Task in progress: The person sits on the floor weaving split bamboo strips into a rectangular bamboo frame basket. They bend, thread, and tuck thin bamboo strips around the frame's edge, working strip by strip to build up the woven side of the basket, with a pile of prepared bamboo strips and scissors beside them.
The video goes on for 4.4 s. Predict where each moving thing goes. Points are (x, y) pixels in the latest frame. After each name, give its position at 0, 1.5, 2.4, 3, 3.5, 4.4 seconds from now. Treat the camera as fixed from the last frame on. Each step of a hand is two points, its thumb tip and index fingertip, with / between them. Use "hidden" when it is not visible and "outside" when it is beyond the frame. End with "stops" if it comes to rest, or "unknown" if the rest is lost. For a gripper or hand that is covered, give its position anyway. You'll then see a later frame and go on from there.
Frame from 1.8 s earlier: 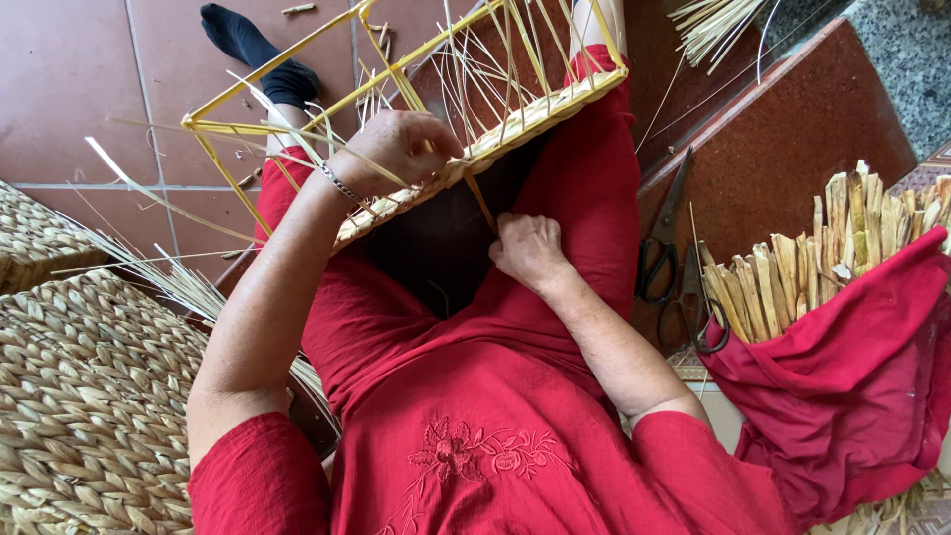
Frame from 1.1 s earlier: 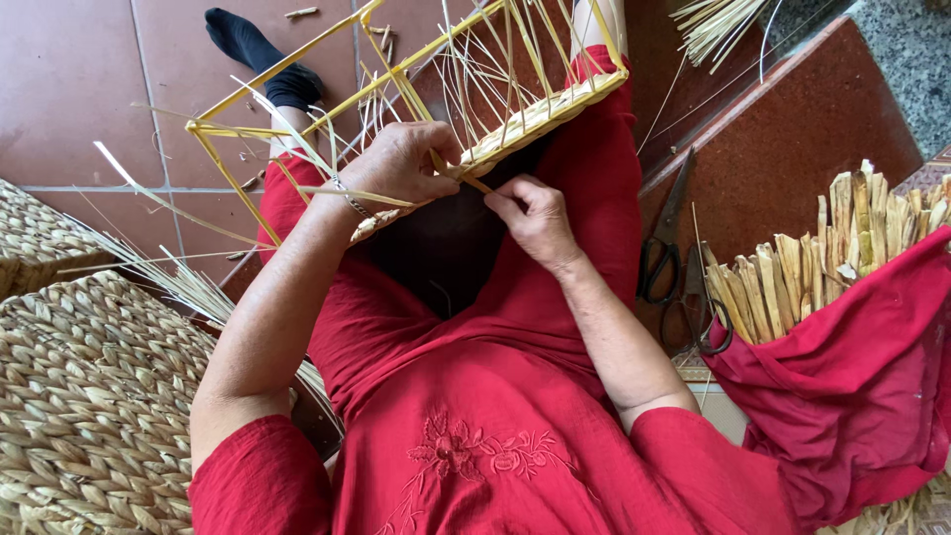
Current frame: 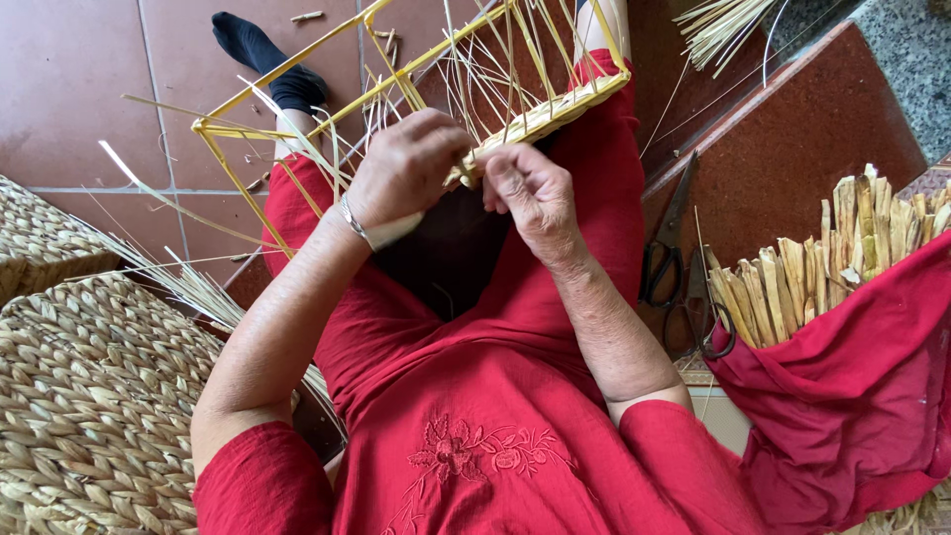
tan weaving strip attached to basket: (473, 163) (461, 171) (524, 195) (485, 183) (491, 194) (454, 173)
left hand: (459, 159)/(468, 140) (467, 160)/(467, 164) (457, 179)/(465, 161) (461, 187)/(468, 160) (467, 186)/(470, 171) (430, 157)/(435, 113)
right hand: (497, 167)/(484, 177) (472, 176)/(481, 172) (571, 211)/(577, 214) (498, 194)/(507, 192) (509, 219)/(514, 218) (475, 189)/(489, 201)

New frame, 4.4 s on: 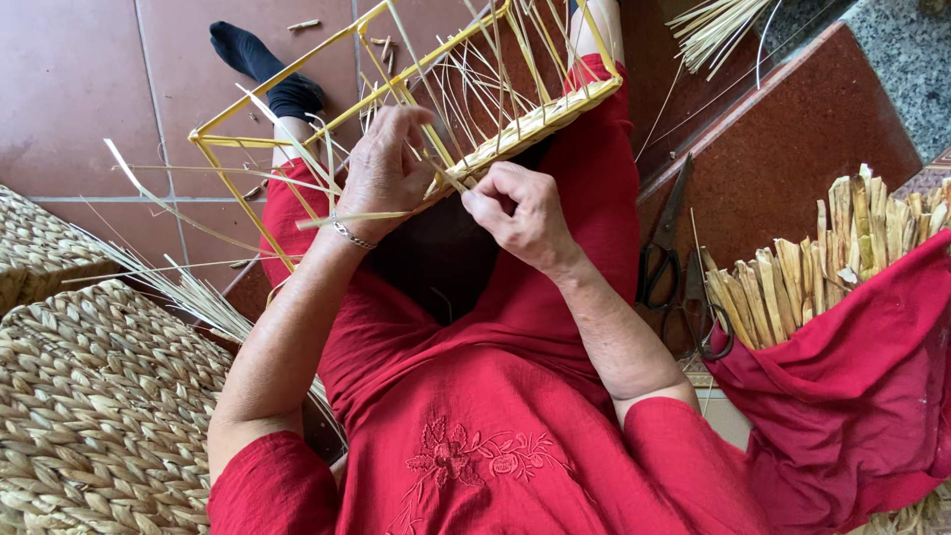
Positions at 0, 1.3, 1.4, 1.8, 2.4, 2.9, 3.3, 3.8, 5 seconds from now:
tan weaving strip attached to basket: (450, 178) (464, 161) (466, 162) (463, 163) (494, 174) (519, 180) (486, 174) (497, 180) (469, 147)
left hand: (427, 162)/(431, 119) (479, 160)/(476, 143) (477, 162)/(468, 145) (469, 160)/(482, 150) (469, 183)/(469, 176) (471, 160)/(472, 159) (478, 179)/(474, 165) (470, 165)/(465, 174) (466, 162)/(459, 119)
right hand: (472, 193)/(486, 206) (480, 170)/(496, 174) (481, 171)/(497, 174) (482, 174)/(494, 169) (514, 177)/(517, 181) (560, 190)/(558, 168) (490, 179)/(505, 179) (511, 183)/(531, 185) (477, 168)/(489, 140)

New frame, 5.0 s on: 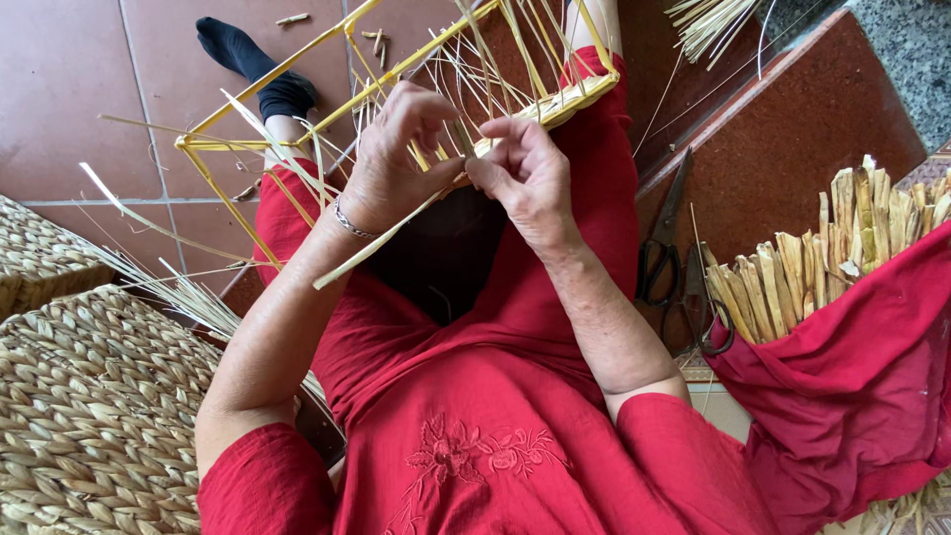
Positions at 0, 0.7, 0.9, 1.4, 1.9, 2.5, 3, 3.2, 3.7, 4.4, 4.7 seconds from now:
tan weaving strip attached to basket: (464, 146) (462, 157) (464, 157) (467, 155) (472, 156) (497, 192) (489, 172) (492, 174) (492, 150) (471, 139) (468, 144)
left hand: (461, 161)/(453, 117) (463, 159)/(466, 146) (468, 157)/(470, 147) (465, 145)/(476, 143) (475, 156)/(478, 141) (462, 186)/(480, 165) (472, 188)/(462, 164) (475, 177)/(464, 168) (464, 166)/(475, 141) (470, 130)/(460, 87) (444, 123)/(459, 117)
right hand: (472, 166)/(484, 137) (484, 168)/(496, 167) (480, 166)/(497, 170) (481, 166)/(495, 168) (483, 178)/(495, 168) (518, 212)/(521, 204) (504, 179)/(515, 175) (513, 184)/(519, 181) (506, 165)/(496, 151) (487, 171)/(499, 171) (482, 163)/(499, 170)

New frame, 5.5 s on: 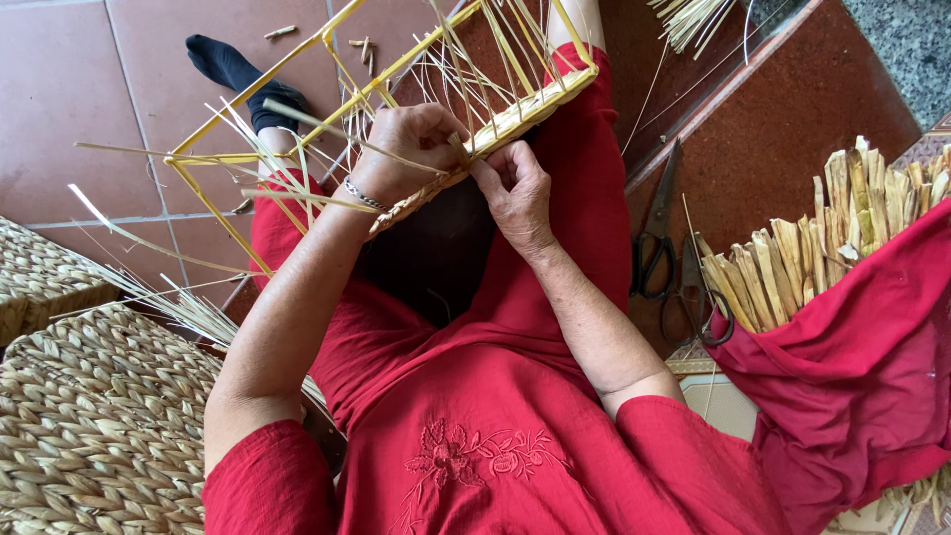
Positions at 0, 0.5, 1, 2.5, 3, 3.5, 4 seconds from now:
tan weaving strip attached to basket: (458, 152) (457, 152) (481, 169) (469, 142) (466, 148) stops
right hand: (472, 161)/(489, 167) (475, 164)/(488, 166) (498, 174)/(506, 178) (492, 158)/(499, 162) (481, 149)/(492, 152) (482, 150)/(497, 155) (482, 168)/(491, 159)

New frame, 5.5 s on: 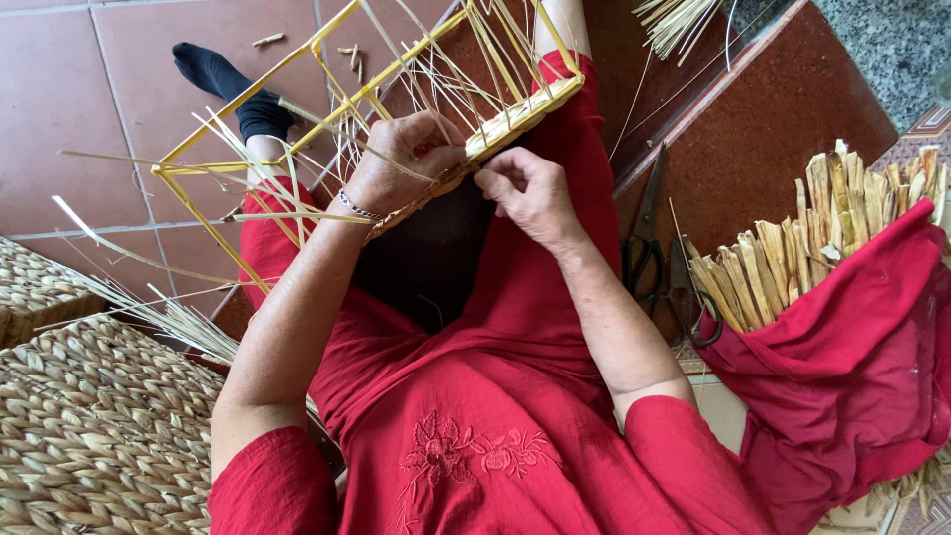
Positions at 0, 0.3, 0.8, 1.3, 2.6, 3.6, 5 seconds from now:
yellow rectangular basket frame: (371, 122) (373, 123) (373, 121) (372, 119) (371, 120) (371, 139) (332, 146)
tan weaving strip attached to basket: (473, 166) (471, 169) (474, 156) (458, 147) (459, 158) hidden hidden
left hand: (461, 155)/(456, 148) (459, 155)/(453, 155) (461, 143)/(464, 132) (463, 145)/(452, 116) (468, 156)/(464, 147) (310, 309)/(314, 295) (162, 295)/(162, 285)
right hand: (482, 175)/(489, 175) (484, 169)/(498, 172) (488, 152)/(481, 163) (482, 161)/(491, 160) (477, 164)/(486, 158) (591, 122)/(599, 107) (516, 173)/(531, 159)

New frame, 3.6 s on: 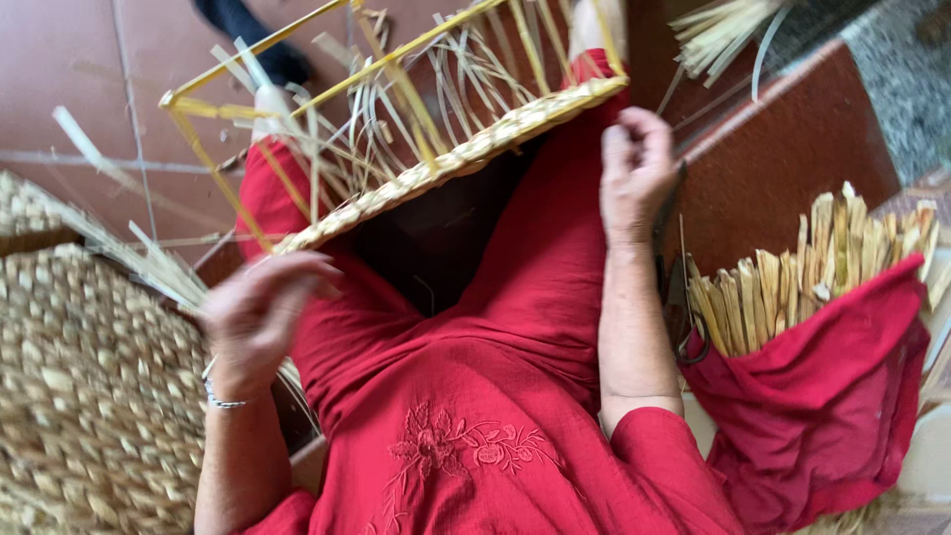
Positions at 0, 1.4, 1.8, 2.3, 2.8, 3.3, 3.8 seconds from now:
yellow rectangular basket frame: (394, 107) (350, 108) (315, 101) (377, 103) (348, 114) stops
long loose tan strip: hidden hidden hidden (776, 291) (686, 240) (546, 223) (543, 202)
left hand: (305, 271)/(311, 258) (144, 235)/(146, 226) (129, 215)/(150, 221) (340, 180)/(352, 171) (400, 214)/(407, 203) (459, 236)/(468, 225) (455, 285)/(465, 269)
right hand: (612, 128)/(622, 114) (532, 167)/(549, 155) (626, 190)/(627, 185) (777, 264)/(782, 263) (673, 226)/(671, 227) (508, 244)/(508, 242) (528, 211)/(521, 212)

